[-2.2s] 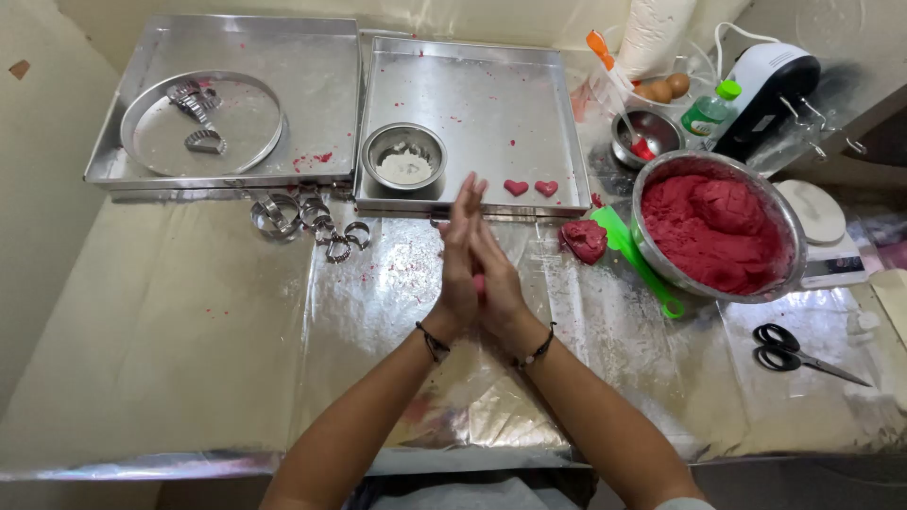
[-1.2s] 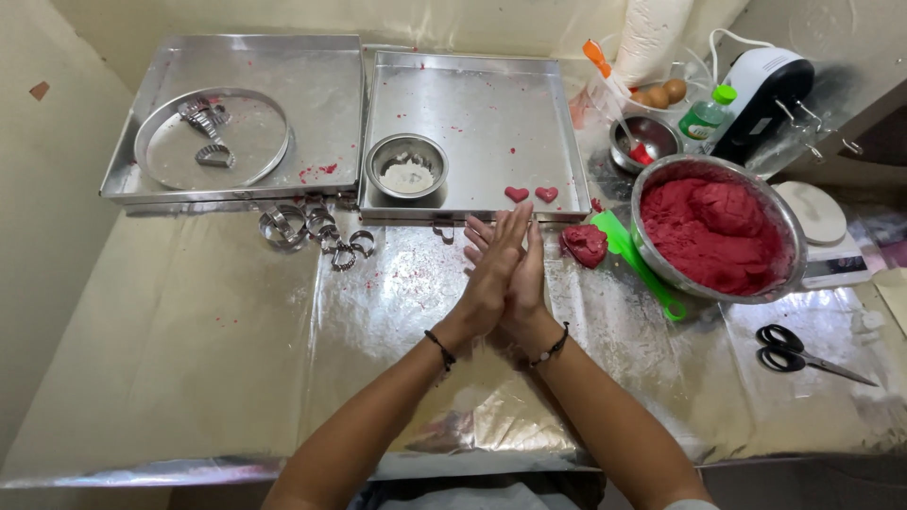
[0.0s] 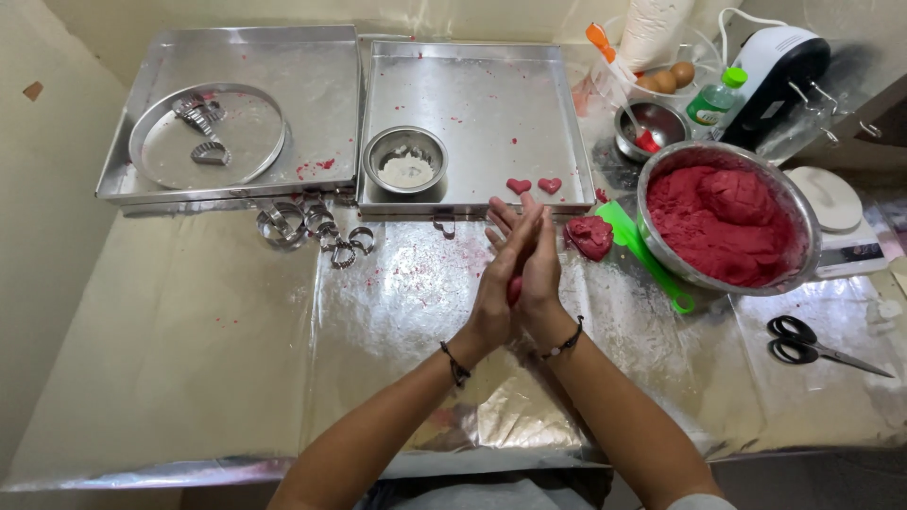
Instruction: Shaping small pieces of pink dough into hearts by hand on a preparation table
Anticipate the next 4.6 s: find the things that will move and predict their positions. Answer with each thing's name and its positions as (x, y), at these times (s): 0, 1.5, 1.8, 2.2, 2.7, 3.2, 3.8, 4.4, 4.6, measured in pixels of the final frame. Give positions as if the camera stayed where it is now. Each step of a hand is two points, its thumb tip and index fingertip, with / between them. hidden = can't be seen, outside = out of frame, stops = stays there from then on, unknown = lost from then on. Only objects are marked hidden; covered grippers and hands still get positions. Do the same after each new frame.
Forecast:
small piece of pink dough: (514, 289) hidden hidden hidden hidden hidden (490, 289) hidden hidden
left hand: (509, 256)/(538, 209) (512, 256)/(517, 208) (505, 243)/(508, 190) (515, 246)/(525, 199) (498, 235)/(509, 188) (488, 230)/(501, 185) (488, 232)/(500, 182) (480, 226)/(485, 177) (488, 229)/(497, 185)
right hand: (551, 211)/(526, 193) (496, 242)/(492, 207) (504, 244)/(495, 209) (486, 261)/(487, 216) (492, 252)/(480, 215) (494, 238)/(471, 211) (501, 229)/(471, 213) (485, 249)/(480, 219) (486, 248)/(486, 219)

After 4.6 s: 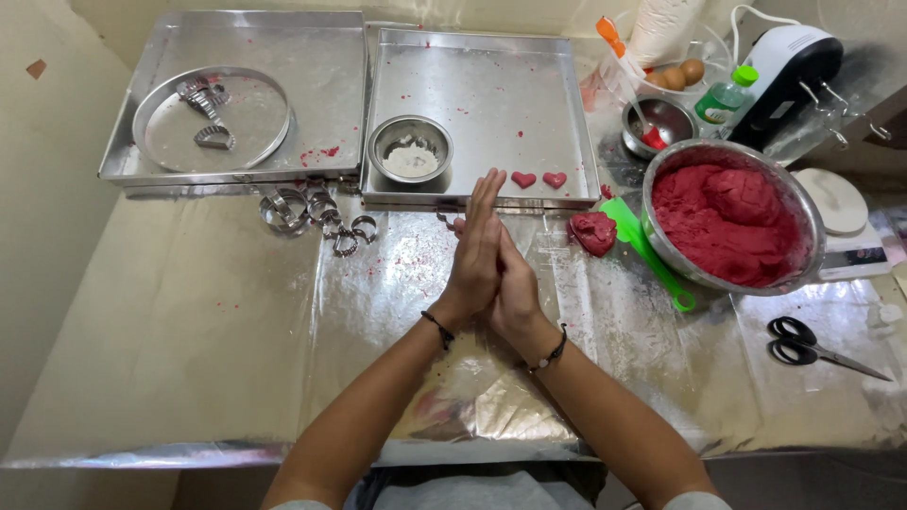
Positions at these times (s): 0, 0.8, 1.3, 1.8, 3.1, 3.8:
left hand: (493, 222)/(504, 177) (482, 222)/(495, 171) (476, 233)/(491, 187) (490, 224)/(507, 175) (498, 245)/(507, 177) (490, 237)/(492, 175)
right hand: (490, 241)/(490, 212) (528, 220)/(506, 193) (485, 252)/(491, 211) (502, 242)/(501, 210) (502, 231)/(500, 194) (506, 232)/(509, 194)

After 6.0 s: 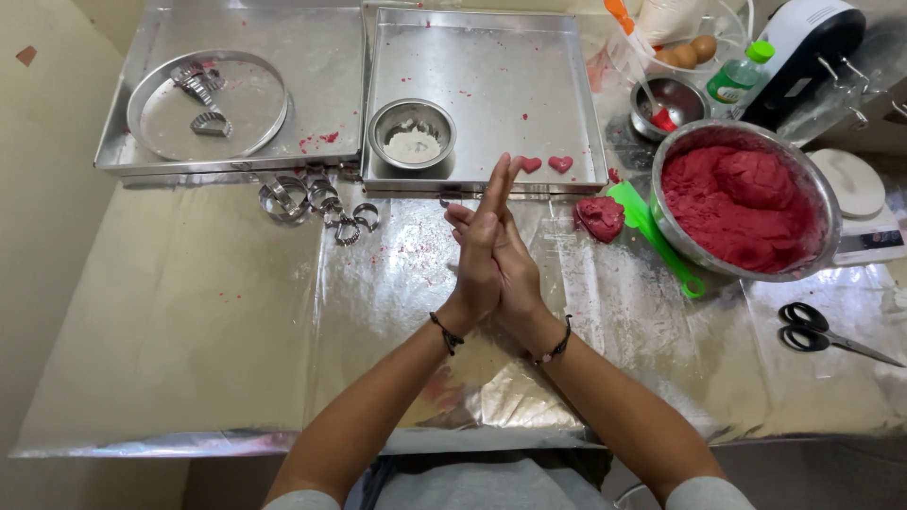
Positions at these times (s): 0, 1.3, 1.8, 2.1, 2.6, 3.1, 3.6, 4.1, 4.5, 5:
small piece of pink dough: hidden hidden hidden (538, 250) (506, 232) (477, 222) (483, 212) (478, 220) (477, 220) (445, 211)
left hand: (500, 219)/(509, 159) (537, 224)/(554, 191) (529, 213)/(546, 190) (535, 219)/(552, 192) (521, 247)/(515, 225) (481, 229)/(476, 205) (485, 213)/(480, 203) (486, 214)/(480, 206) (487, 215)/(484, 204) (438, 200)/(440, 193)
right hand: (514, 219)/(492, 190) (550, 195)/(469, 193) (529, 199)/(478, 201) (581, 184)/(506, 175) (554, 178)/(505, 177) (477, 227)/(479, 211) (486, 212)/(486, 202) (486, 213)/(485, 206) (478, 218)/(477, 211) (661, 179)/(656, 171)

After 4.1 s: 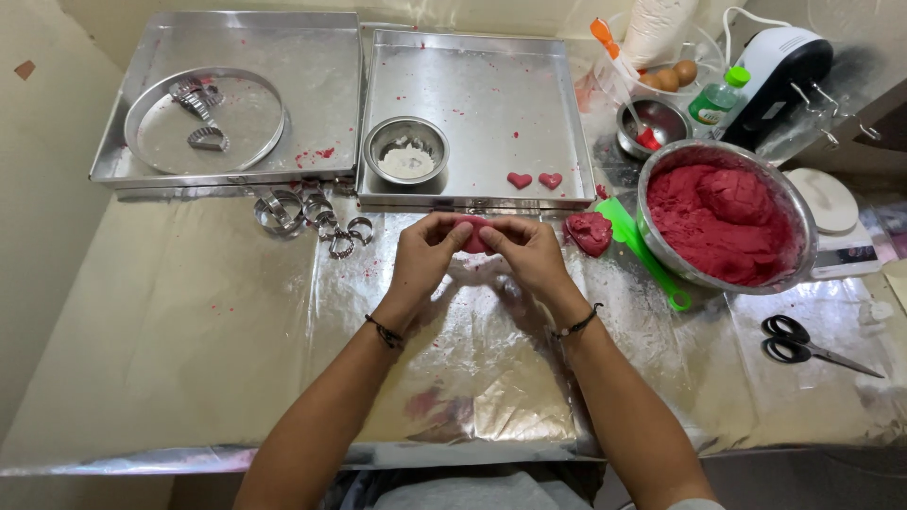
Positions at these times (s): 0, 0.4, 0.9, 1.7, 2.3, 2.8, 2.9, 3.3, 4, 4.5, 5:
small piece of pink dough: (473, 235) (472, 235) (440, 226) (436, 223) (433, 223) (434, 223) (435, 224) (442, 227) (464, 230) (466, 245) (478, 248)
left hand: (481, 229)/(475, 221) (482, 230)/(479, 220) (434, 215)/(436, 208) (430, 210)/(430, 205) (428, 210)/(428, 207) (429, 213)/(429, 208) (430, 214)/(431, 210) (438, 212)/(443, 211) (461, 217)/(468, 213) (482, 247)/(479, 231) (481, 249)/(476, 228)
right hand: (481, 228)/(480, 221) (474, 234)/(473, 226) (649, 197)/(644, 189) (653, 238)/(669, 217) (657, 230)/(651, 211) (654, 224)/(650, 214) (657, 218)/(654, 210) (664, 177)/(664, 163) (484, 251)/(470, 232) (483, 237)/(477, 226) (479, 249)/(481, 232)

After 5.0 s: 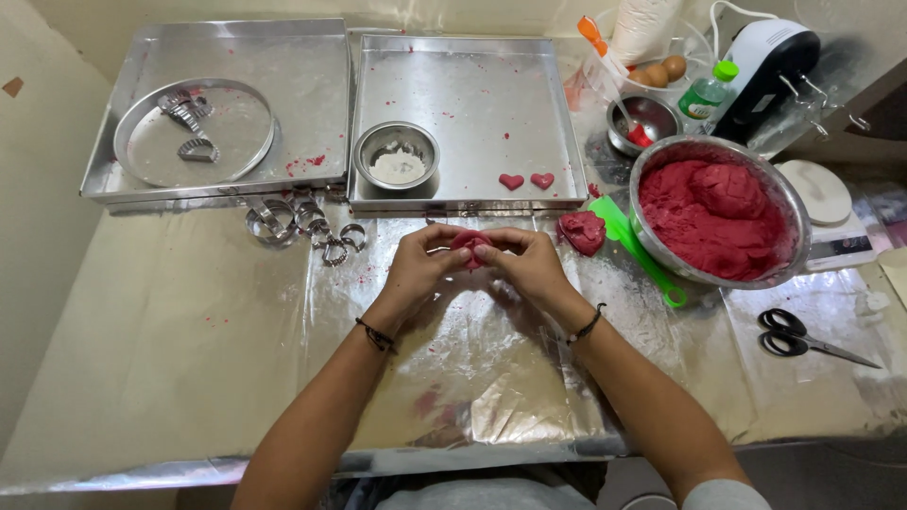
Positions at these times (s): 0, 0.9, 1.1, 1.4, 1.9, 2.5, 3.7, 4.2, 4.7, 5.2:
small piece of pink dough: (471, 249) (456, 238) (452, 244) (469, 250) (463, 247) (466, 254) (472, 255) (474, 245) (475, 254) (483, 251)
left hand: (474, 250)/(468, 229) (458, 227)/(468, 213) (450, 225)/(465, 217) (465, 225)/(477, 219) (464, 239)/(463, 231) (470, 250)/(470, 244) (468, 239)/(467, 235) (463, 236)/(470, 221) (478, 250)/(473, 233) (476, 250)/(475, 233)
right hand: (471, 250)/(473, 234) (472, 240)/(459, 238) (477, 238)/(459, 240) (475, 240)/(462, 243) (479, 237)/(476, 224) (472, 249)/(471, 234) (471, 248)/(470, 238) (495, 235)/(480, 227) (475, 253)/(476, 237) (474, 254)/(475, 244)

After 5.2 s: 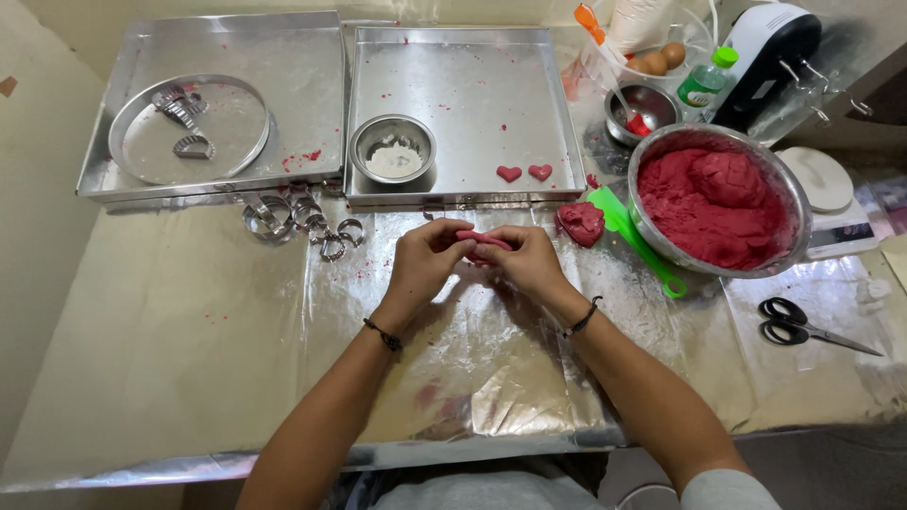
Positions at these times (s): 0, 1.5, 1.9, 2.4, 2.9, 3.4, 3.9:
small piece of pink dough: (480, 245) (481, 225) (481, 229) (485, 239) (485, 231) (491, 235) (475, 229)
right hand: (472, 249)/(473, 238) (489, 236)/(482, 211) (478, 231)/(479, 214) (480, 234)/(481, 216) (495, 217)/(478, 206) (486, 233)/(481, 238) (508, 241)/(471, 217)

